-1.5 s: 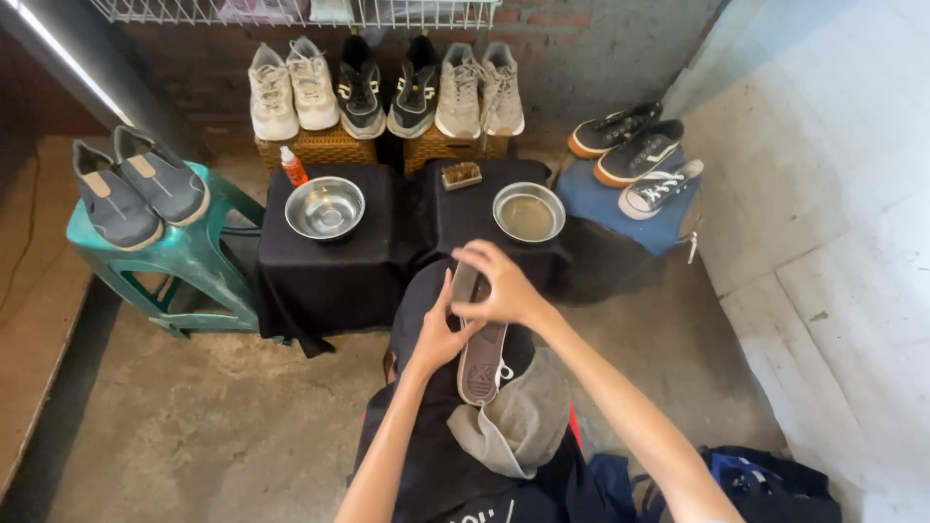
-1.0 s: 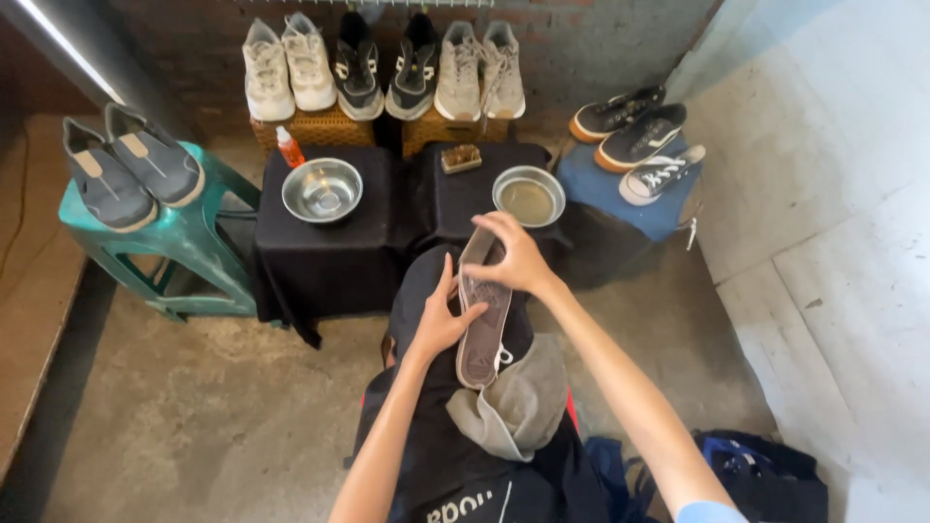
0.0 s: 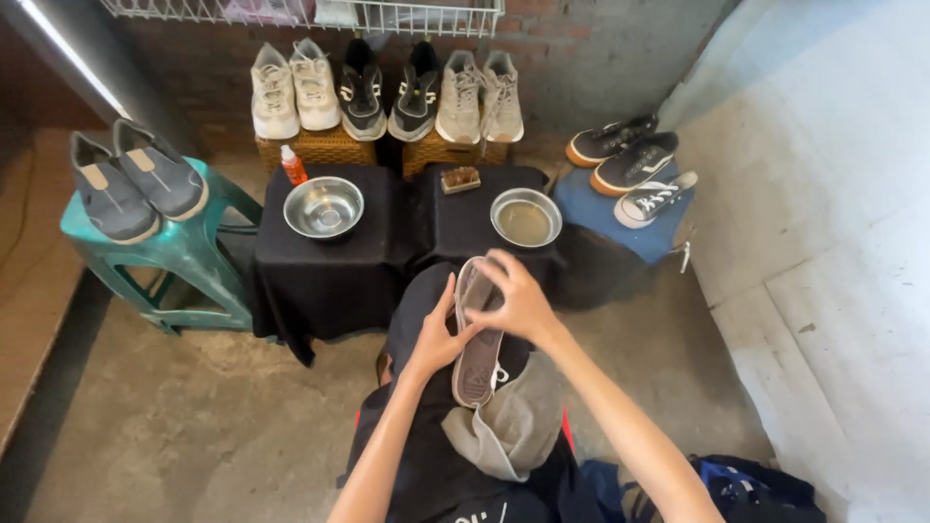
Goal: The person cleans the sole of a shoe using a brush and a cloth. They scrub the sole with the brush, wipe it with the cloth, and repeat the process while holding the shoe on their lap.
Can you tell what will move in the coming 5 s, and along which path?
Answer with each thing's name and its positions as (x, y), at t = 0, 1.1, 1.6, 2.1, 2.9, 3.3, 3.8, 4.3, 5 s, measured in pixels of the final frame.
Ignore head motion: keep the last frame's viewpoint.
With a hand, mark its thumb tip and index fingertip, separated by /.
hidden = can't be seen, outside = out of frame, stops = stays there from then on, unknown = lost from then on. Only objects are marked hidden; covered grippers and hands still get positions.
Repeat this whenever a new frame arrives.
grey-brown scrub brush: (478, 289) (501, 308) (497, 274) (481, 253) (492, 306) (472, 267) (477, 267) (474, 289) (493, 256)
left hand: (481, 326)/(450, 274) (479, 326)/(453, 271) (487, 331)/(454, 272) (487, 334)/(455, 273) (490, 339)/(456, 274) (493, 343)/(456, 276) (491, 350)/(455, 284) (498, 354)/(460, 272) (498, 356)/(458, 276)
right hand: (470, 315)/(475, 262) (485, 339)/(495, 289) (474, 299)/(490, 256) (462, 276)/(478, 238) (474, 332)/(483, 291) (452, 291)/(471, 251) (457, 296)/(469, 253) (460, 319)/(464, 273) (477, 282)/(493, 231)

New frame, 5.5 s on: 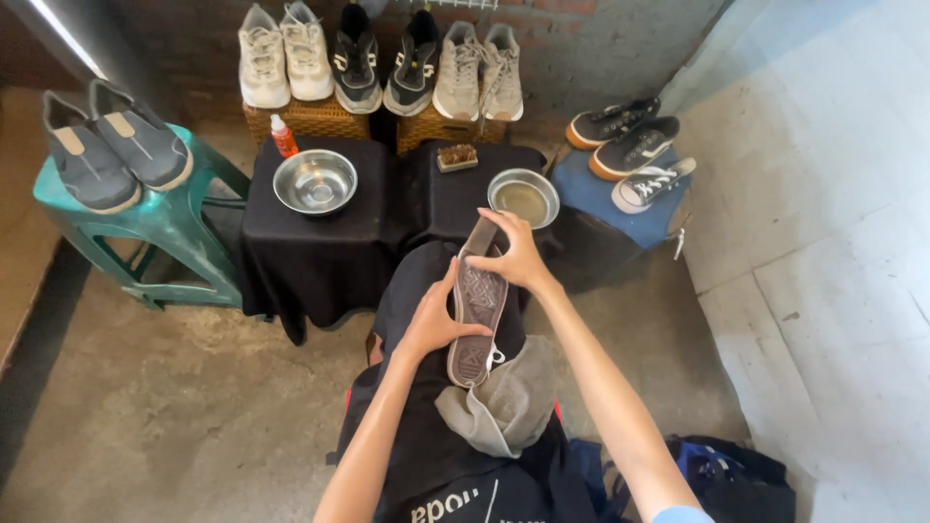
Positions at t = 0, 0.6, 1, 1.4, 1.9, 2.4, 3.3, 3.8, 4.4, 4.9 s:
grey-brown scrub brush: (480, 238) (481, 243) (490, 234) (497, 290) (504, 295) (505, 263) (510, 256) (517, 263) (516, 262) (500, 271)
right hand: (469, 267)/(483, 210) (464, 278)/(477, 215) (476, 265)/(491, 208) (481, 321)/(499, 259) (485, 326)/(506, 267) (481, 287)/(509, 238) (485, 275)/(516, 233) (493, 284)/(525, 240) (496, 287)/(522, 235) (484, 297)/(505, 242)

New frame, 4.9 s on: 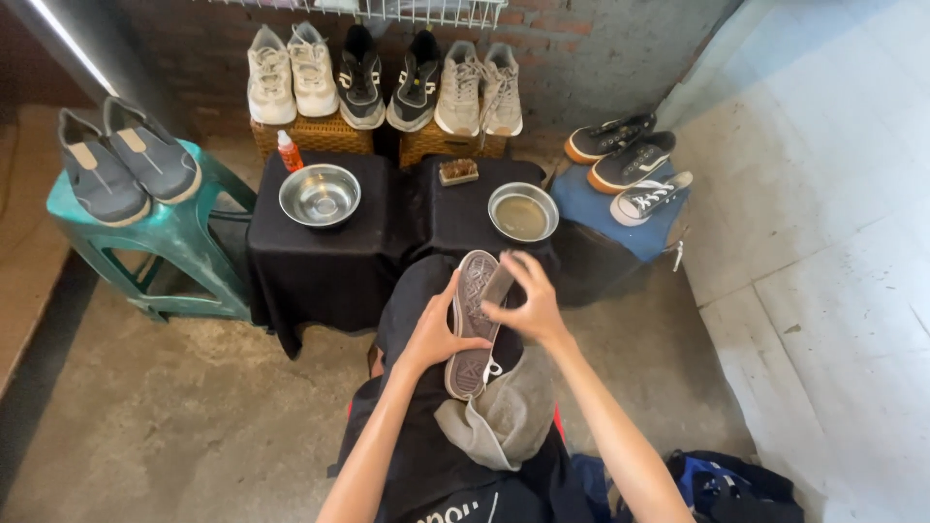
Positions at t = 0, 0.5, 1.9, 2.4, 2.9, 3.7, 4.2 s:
grey-brown scrub brush: (497, 285) (487, 287) (491, 315) (488, 319) (494, 315) stops
right hand: (481, 311)/(502, 257) (469, 317)/(493, 255) (462, 325)/(514, 289) (456, 330)/(510, 293) (466, 323)/(522, 292) (460, 329)/(509, 294) (467, 323)/(521, 293)

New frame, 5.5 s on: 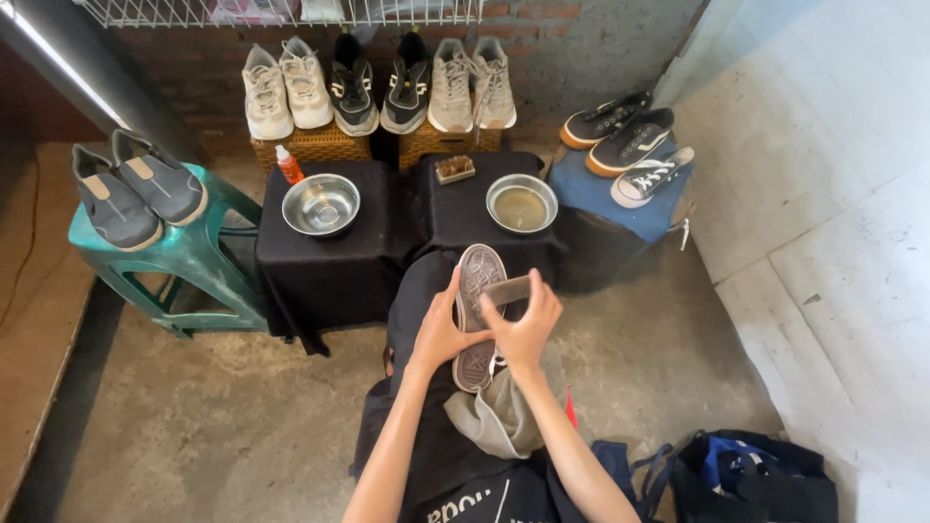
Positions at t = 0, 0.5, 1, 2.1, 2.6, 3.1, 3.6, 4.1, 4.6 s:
grey-brown scrub brush: (509, 291) (509, 294) (508, 288) (501, 279) (470, 299) (501, 251) (473, 274) (473, 263) (478, 247)
right hand: (481, 301)/(532, 271) (484, 304)/(533, 275) (482, 298)/(527, 264) (478, 296)/(514, 253) (460, 332)/(468, 270) (482, 268)/(514, 228) (463, 307)/(467, 244) (462, 296)/(463, 234) (469, 279)/(477, 216)

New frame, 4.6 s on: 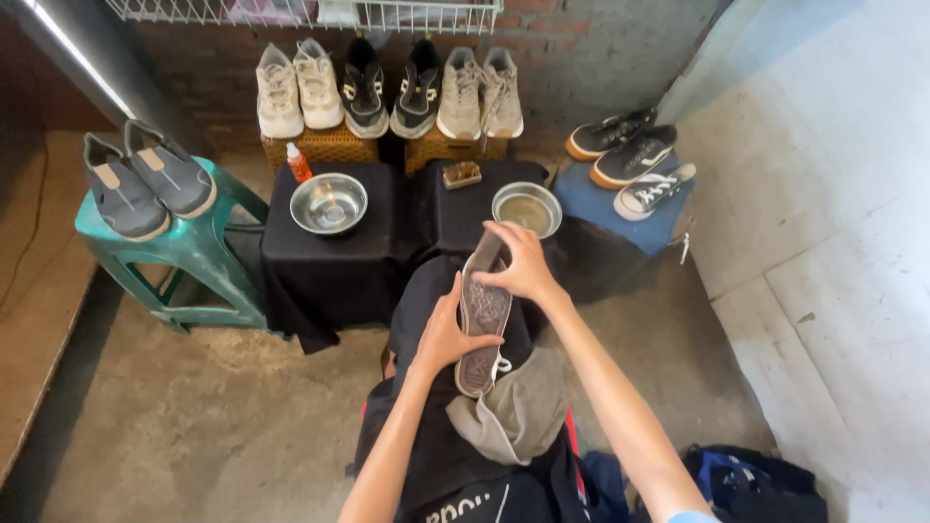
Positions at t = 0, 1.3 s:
grey-brown scrub brush: (484, 254) (478, 295)
right hand: (474, 285)/(484, 223) (475, 324)/(472, 265)

